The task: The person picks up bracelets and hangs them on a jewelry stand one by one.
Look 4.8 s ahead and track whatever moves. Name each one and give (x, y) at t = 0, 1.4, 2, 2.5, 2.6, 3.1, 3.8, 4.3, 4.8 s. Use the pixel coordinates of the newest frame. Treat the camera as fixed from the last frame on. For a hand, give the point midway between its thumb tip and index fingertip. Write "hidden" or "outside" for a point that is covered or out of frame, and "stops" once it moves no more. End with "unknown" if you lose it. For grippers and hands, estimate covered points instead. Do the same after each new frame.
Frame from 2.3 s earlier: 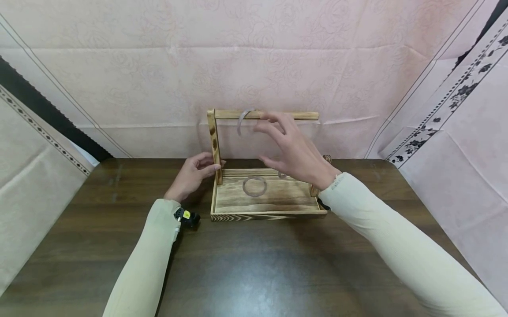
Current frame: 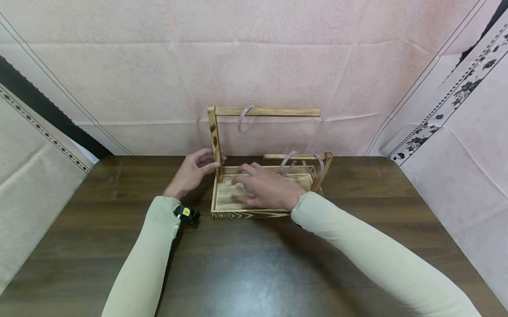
right hand: (235, 193) (242, 191) (242, 194) (243, 196) (243, 197) (245, 197) (243, 193) stops

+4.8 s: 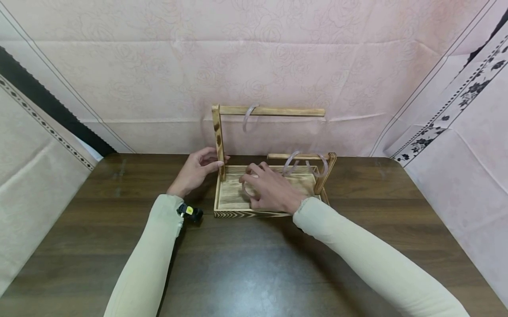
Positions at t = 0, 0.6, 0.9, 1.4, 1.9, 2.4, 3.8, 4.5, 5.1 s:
translucent pale lilac bangle: (252, 188) (249, 190) (250, 192) (253, 191) (257, 194) (267, 187) (285, 171) (296, 163) (302, 155)
right hand: (244, 191) (241, 194) (241, 196) (243, 198) (249, 200) (258, 192) (276, 174) (286, 163) (291, 155)

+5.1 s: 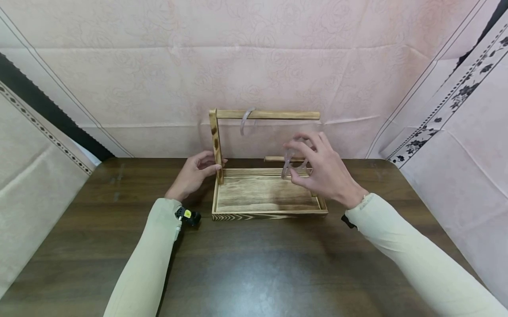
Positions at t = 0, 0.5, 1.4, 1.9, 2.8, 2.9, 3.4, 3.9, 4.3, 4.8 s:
translucent pale lilac bangle: (298, 157) (304, 153) (312, 144) (313, 138) (315, 131) (314, 131) (312, 128) (309, 126) (305, 126) (302, 127)
right hand: (287, 157) (294, 152) (302, 141) (304, 137) (306, 130) (305, 130) (303, 128) (300, 126) (296, 126) (293, 127)

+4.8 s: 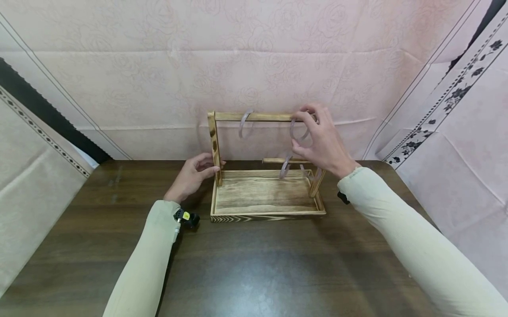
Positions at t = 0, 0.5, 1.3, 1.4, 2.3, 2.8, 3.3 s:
translucent pale lilac bangle: (299, 129) (298, 128) (292, 129) (291, 129) (283, 129) stops
right hand: (291, 129) (290, 129) (283, 130) (282, 130) (276, 131) stops

